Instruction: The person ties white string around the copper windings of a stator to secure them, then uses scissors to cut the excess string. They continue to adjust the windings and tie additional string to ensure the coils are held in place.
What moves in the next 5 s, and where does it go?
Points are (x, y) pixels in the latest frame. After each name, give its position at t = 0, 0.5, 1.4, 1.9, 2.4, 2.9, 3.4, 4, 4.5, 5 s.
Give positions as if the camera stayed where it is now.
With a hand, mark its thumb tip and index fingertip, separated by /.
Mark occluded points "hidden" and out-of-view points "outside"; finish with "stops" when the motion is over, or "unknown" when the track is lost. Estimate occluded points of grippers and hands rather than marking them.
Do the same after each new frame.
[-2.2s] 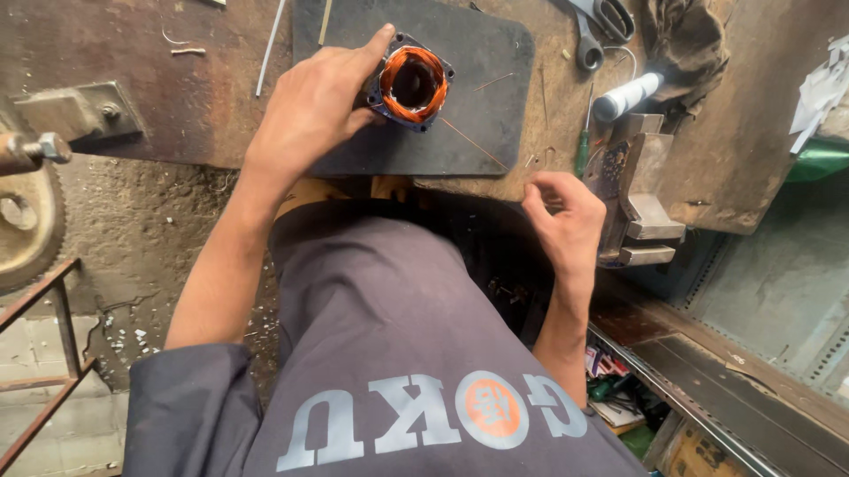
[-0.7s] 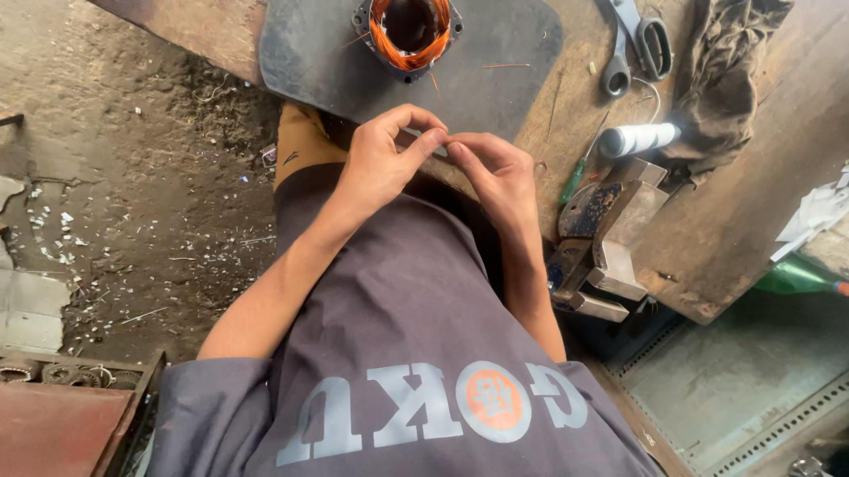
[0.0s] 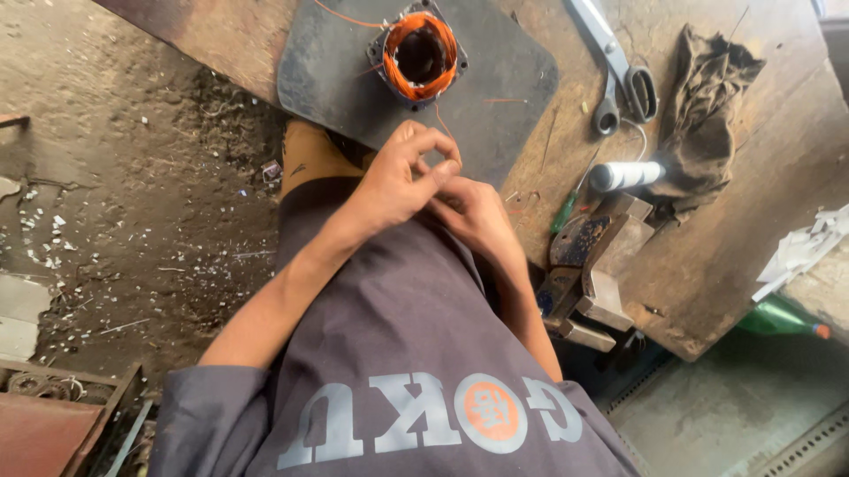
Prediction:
left hand: (455, 167)/(453, 159) (405, 226)/(399, 205) (194, 196)/(195, 159) (345, 22)/(351, 18) (6, 219)/outside (376, 68)/(375, 70) (243, 137)/(236, 154) outside outside outside
right hand: (435, 190)/(435, 181) (451, 128)/(442, 133) (445, 128)/(449, 123) (539, 200)/(549, 193) (527, 87)/(496, 80) outside outside (317, 58)/(287, 35) (266, 5)/outside outside

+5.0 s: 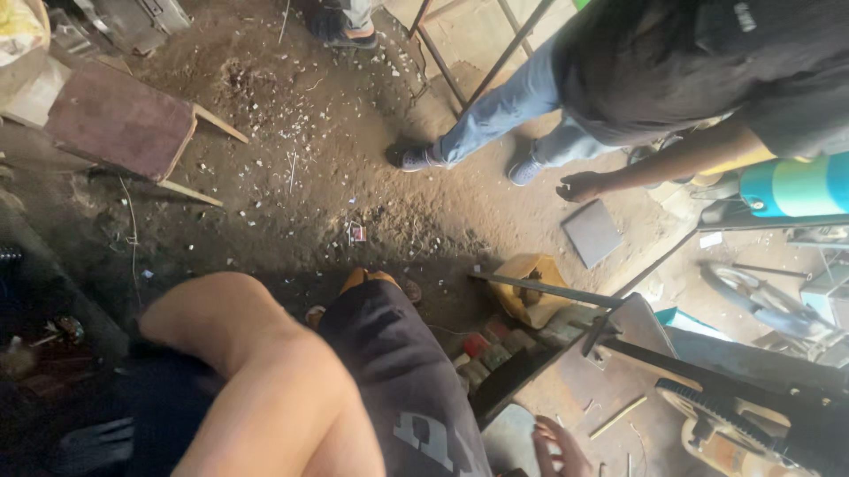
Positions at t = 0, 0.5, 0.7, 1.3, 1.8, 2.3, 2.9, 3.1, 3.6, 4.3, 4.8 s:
left hand: (448, 455)/outside (499, 461)/(540, 456) (475, 475)/outside (489, 459)/outside (510, 446)/(511, 459) (525, 388)/(524, 402) (481, 447)/outside (468, 464)/outside (462, 375)/(447, 390) outside outside
right hand: (541, 431)/(547, 417) outside outside outside outside outside outside outside (550, 436)/(538, 433) outside outside

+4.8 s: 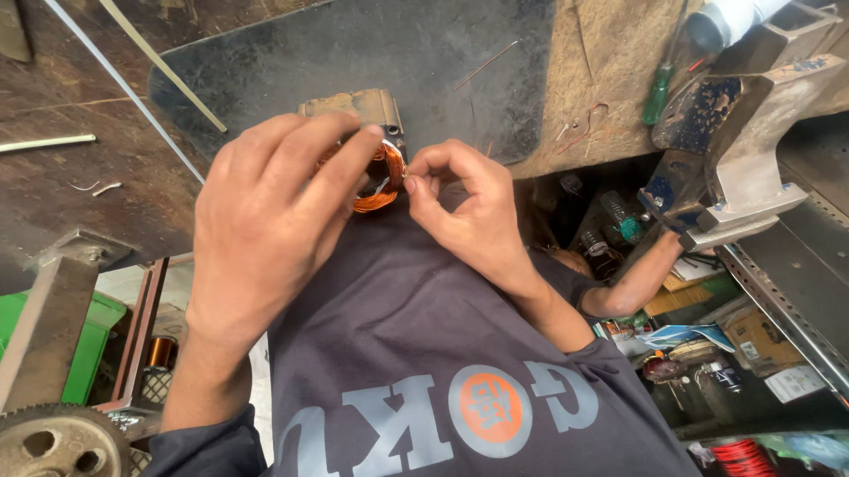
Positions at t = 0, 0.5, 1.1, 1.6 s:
left hand: (356, 185)/(369, 134) (371, 186)/(386, 134) (340, 151)/(361, 143) (368, 226)/(375, 187)
right hand: (408, 182)/(413, 174) (409, 181)/(412, 170) (400, 173)/(406, 159) (411, 175)/(416, 161)

